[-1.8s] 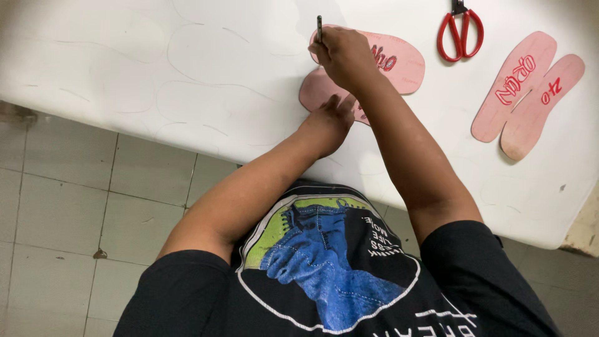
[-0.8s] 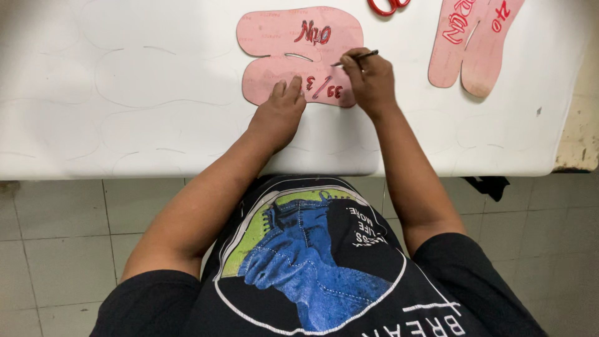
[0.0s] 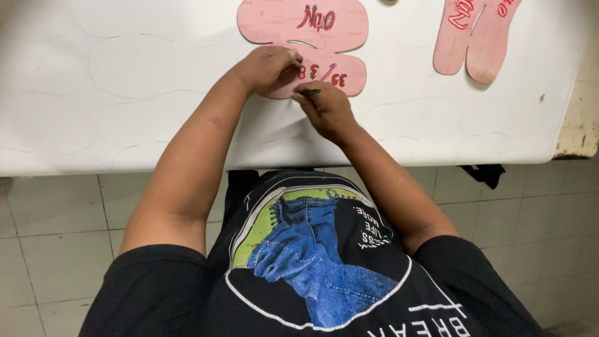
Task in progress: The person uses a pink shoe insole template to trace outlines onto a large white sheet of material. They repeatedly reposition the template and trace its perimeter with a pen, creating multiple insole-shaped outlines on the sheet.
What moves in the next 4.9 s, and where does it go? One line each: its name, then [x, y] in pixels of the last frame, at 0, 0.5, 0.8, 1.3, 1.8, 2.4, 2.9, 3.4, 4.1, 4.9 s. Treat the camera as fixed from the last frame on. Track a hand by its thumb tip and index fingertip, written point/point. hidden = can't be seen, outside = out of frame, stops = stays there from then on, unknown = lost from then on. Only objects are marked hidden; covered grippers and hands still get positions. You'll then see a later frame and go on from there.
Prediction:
pink double insole template marked 39/38: [303, 46] [307, 45] [305, 45] [303, 51] [293, 60] [276, 59] [293, 67] [402, 61] [397, 45] [397, 44]
dark green pencil: [307, 94] [342, 66] [322, 38] [317, 43] [414, 58] [448, 44] [352, 96] [474, 80] [462, 68] [465, 64]
pink double insole template marked 40: [477, 19] [477, 19] [477, 19] [477, 19] [485, 24] [576, 1] stops
left hand: [292, 57]/[299, 63] [296, 79]/[300, 76] [295, 84]/[297, 79] [295, 93]/[298, 81] [283, 107]/[286, 88] [267, 105]/[267, 82] [273, 102]/[268, 72] [306, 89]/[298, 65] [344, 87]/[336, 67] [344, 88]/[330, 68]
right hand: [296, 97]/[298, 92] [321, 67]/[321, 64] [313, 38]/[311, 36] [309, 40]/[312, 40] [403, 69]/[413, 56] [431, 51]/[432, 48] [345, 100]/[346, 106] [449, 87]/[452, 85] [439, 79]/[444, 73] [442, 74]/[446, 70]

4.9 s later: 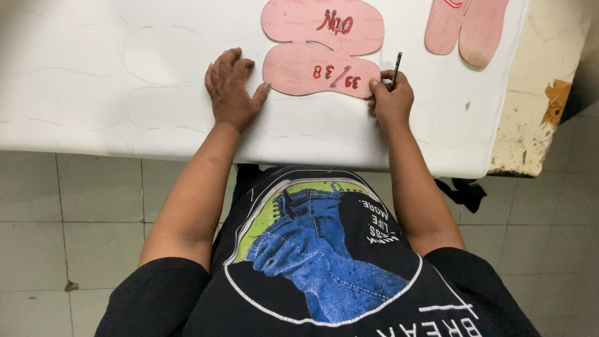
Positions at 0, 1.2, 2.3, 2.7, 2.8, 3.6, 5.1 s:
pink double insole template marked 39/38: [322, 47] [321, 48] [339, 53] [340, 53] [339, 52] [337, 56] [344, 57]
dark green pencil: [396, 72] [382, 73] [279, 71] [327, 34] [314, 28] [420, 12] [335, 100]
left hand: [268, 87]/[253, 66] [272, 88]/[280, 76] [344, 101]/[346, 83] [339, 100]/[341, 79] [337, 102]/[339, 83] [328, 109]/[336, 90] [334, 73]/[340, 77]
right hand: [373, 81]/[380, 77] [370, 82]/[379, 84] [276, 84]/[284, 80] [312, 39]/[318, 40] [304, 37]/[311, 39] [406, 11]/[407, 15] [327, 98]/[328, 95]

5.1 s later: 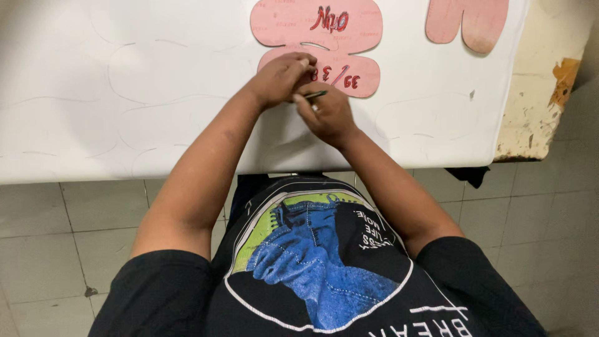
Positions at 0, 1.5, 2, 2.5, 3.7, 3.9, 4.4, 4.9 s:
pink double insole template marked 39/38: [317, 47] [316, 48] [316, 46] [316, 52] [422, 34] [421, 36] [427, 39] [429, 41]
dark green pencil: [310, 96] [405, 51] [460, 21] [374, 77] [480, 54] [480, 57] [514, 60] [529, 64]
pink double insole template marked 40: [466, 11] [471, 9] [539, 4] stops
left hand: [307, 66]/[315, 68] [305, 97]/[312, 75] [303, 92]/[307, 70] [296, 91]/[297, 62] [372, 99]/[359, 68] [371, 96]/[359, 65] [373, 97]/[363, 65] [373, 97]/[365, 67]
right hand: [301, 95]/[302, 92] [405, 57]/[409, 41] [445, 28]/[461, 16] [365, 86]/[366, 90] [465, 64]/[471, 55] [468, 67]/[475, 53] [499, 69]/[503, 57] [520, 67]/[525, 69]

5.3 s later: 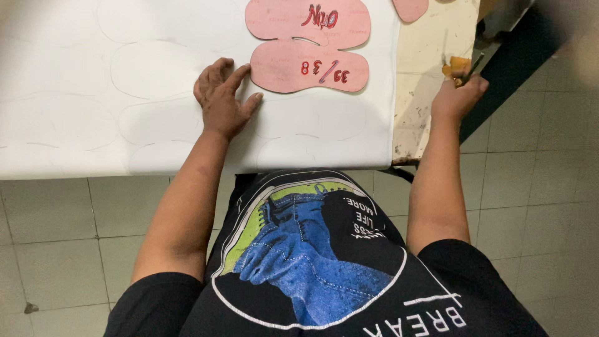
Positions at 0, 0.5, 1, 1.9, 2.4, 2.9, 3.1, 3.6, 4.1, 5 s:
dark green pencil: [471, 71] [380, 64] [390, 61] [382, 63] [382, 63] [382, 64] [379, 65] [377, 63] [375, 64] [300, 80]
left hand: [261, 100]/[250, 71] [254, 91]/[248, 64] [261, 95]/[249, 67] [262, 92]/[243, 66] [264, 94]/[242, 66] [263, 92]/[255, 71] [263, 94]/[256, 69] [262, 95]/[256, 62] [260, 95]/[260, 65] [342, 128]/[336, 92]
right hand: [459, 65]/[461, 68] [361, 75]/[370, 74] [366, 75]/[376, 67] [363, 76]/[374, 71] [364, 76]/[376, 71] [363, 77]/[375, 73] [363, 78]/[375, 75] [364, 77]/[373, 74] [363, 77]/[373, 74] [289, 90]/[293, 87]

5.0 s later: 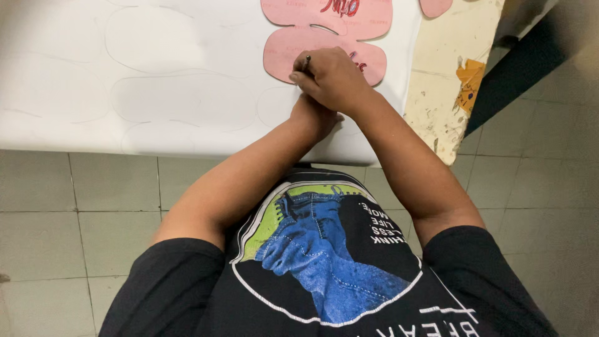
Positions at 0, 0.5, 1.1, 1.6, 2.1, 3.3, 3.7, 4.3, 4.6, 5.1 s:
pink double insole template marked 39/38: [326, 32] [333, 34] [341, 40] [337, 39] stops
dark green pencil: [306, 66] [270, 41] outside outside [392, 40] [355, 75] [355, 27] [376, 28] [360, 24] [352, 37]
left hand: [342, 120]/[340, 82] [343, 117]/[347, 83] [342, 120]/[350, 74] [338, 119]/[346, 80] [334, 118]/[346, 76] [330, 49]/[334, 68] [325, 72]/[331, 67] stops
right hand: [293, 75]/[298, 72] [266, 50]/[272, 45] outside/[282, 2] outside [387, 36]/[389, 37] [344, 69]/[346, 71] [349, 23]/[348, 24] [367, 22]/[369, 28] [355, 19]/[353, 23] [345, 39]/[343, 34]

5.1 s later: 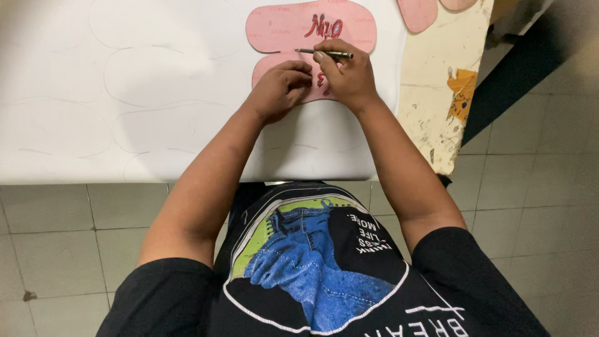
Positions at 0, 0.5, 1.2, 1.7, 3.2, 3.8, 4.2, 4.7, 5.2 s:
pink double insole template marked 39/38: [313, 51] [312, 51] [303, 46] [287, 55] [127, 116] [133, 113] [131, 114] [66, 126] [55, 151]
dark green pencil: [325, 53] [352, 50] [471, 295] [416, 128] [357, 38] [230, 38] [214, 37] [216, 70] [152, 82]
left hand: [303, 88]/[311, 83] [303, 88]/[310, 82] [293, 89]/[247, 57] [256, 87]/[229, 70] [113, 176]/[99, 166] [118, 170]/[106, 155] [116, 171]/[108, 158] [72, 185]/[61, 175] [63, 214]/[48, 194]
right hand: [318, 56]/[317, 51] [345, 43]/[343, 50] outside/[575, 315] [442, 105]/[386, 128] [350, 31]/[345, 23] [222, 33]/[215, 25] [202, 29]/[197, 31] [209, 68]/[202, 64] [142, 83]/[134, 79]

